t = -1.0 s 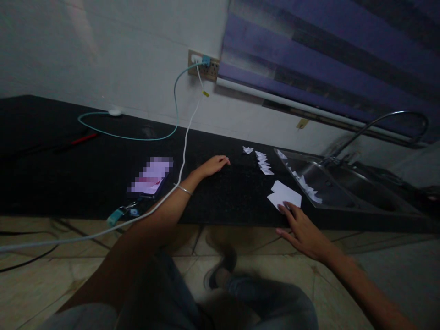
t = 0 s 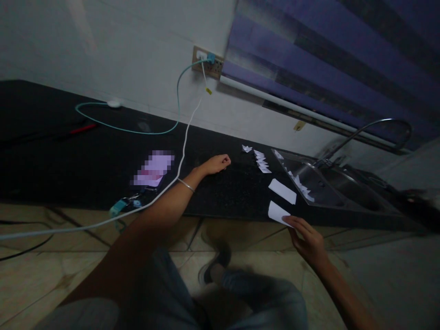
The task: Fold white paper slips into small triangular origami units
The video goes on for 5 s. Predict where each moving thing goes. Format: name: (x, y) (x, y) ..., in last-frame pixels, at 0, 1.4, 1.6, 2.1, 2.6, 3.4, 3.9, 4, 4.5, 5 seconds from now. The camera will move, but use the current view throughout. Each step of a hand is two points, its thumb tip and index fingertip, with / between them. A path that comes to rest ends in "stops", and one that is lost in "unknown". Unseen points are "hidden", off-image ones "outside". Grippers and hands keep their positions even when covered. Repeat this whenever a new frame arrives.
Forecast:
white paper slip: (279, 214) (235, 175) (235, 171) (234, 167) (233, 167) (232, 167) (232, 169) (232, 169) (232, 170) (233, 173)
left hand: (230, 163)/(229, 165) (234, 173)/(231, 177) (235, 173)/(233, 175) (235, 171)/(234, 168) (236, 175)/(230, 178) (234, 176)/(229, 179) (233, 179)/(227, 180) stops
right hand: (290, 228)/(282, 219) (238, 170)/(239, 163) (245, 164)/(241, 162) (238, 167)/(235, 172) (237, 168)/(235, 173) (236, 168)/(235, 172) (236, 168)/(235, 171) stops

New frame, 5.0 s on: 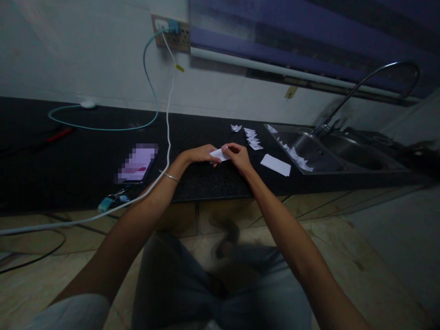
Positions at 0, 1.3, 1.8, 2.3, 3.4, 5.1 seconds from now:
left hand: (220, 163)/(216, 165) (220, 164)/(216, 165) (221, 164)/(217, 165) (221, 164)/(218, 165) (224, 152)/(222, 158) (221, 148)/(219, 152)

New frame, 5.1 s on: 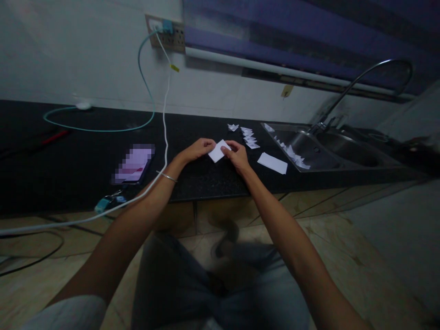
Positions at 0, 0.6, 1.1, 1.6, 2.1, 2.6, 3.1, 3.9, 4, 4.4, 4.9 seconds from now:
white paper slip: (219, 151) (221, 152) (220, 148) (220, 151) (219, 151) (220, 147) (219, 146) stops
left hand: (217, 147)/(216, 152) (217, 153)/(218, 154) (216, 146)/(217, 146) (219, 144)/(222, 157) (218, 147)/(220, 157) (217, 138)/(220, 157) (220, 143)/(218, 152) (218, 136)/(224, 142) (218, 136)/(223, 144) (219, 137)/(220, 150) (218, 137)/(220, 148)

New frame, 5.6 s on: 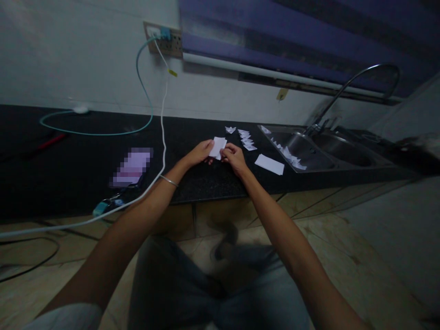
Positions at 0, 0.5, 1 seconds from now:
left hand: (218, 142)/(218, 151) (218, 142)/(216, 150) (211, 136)/(210, 144)

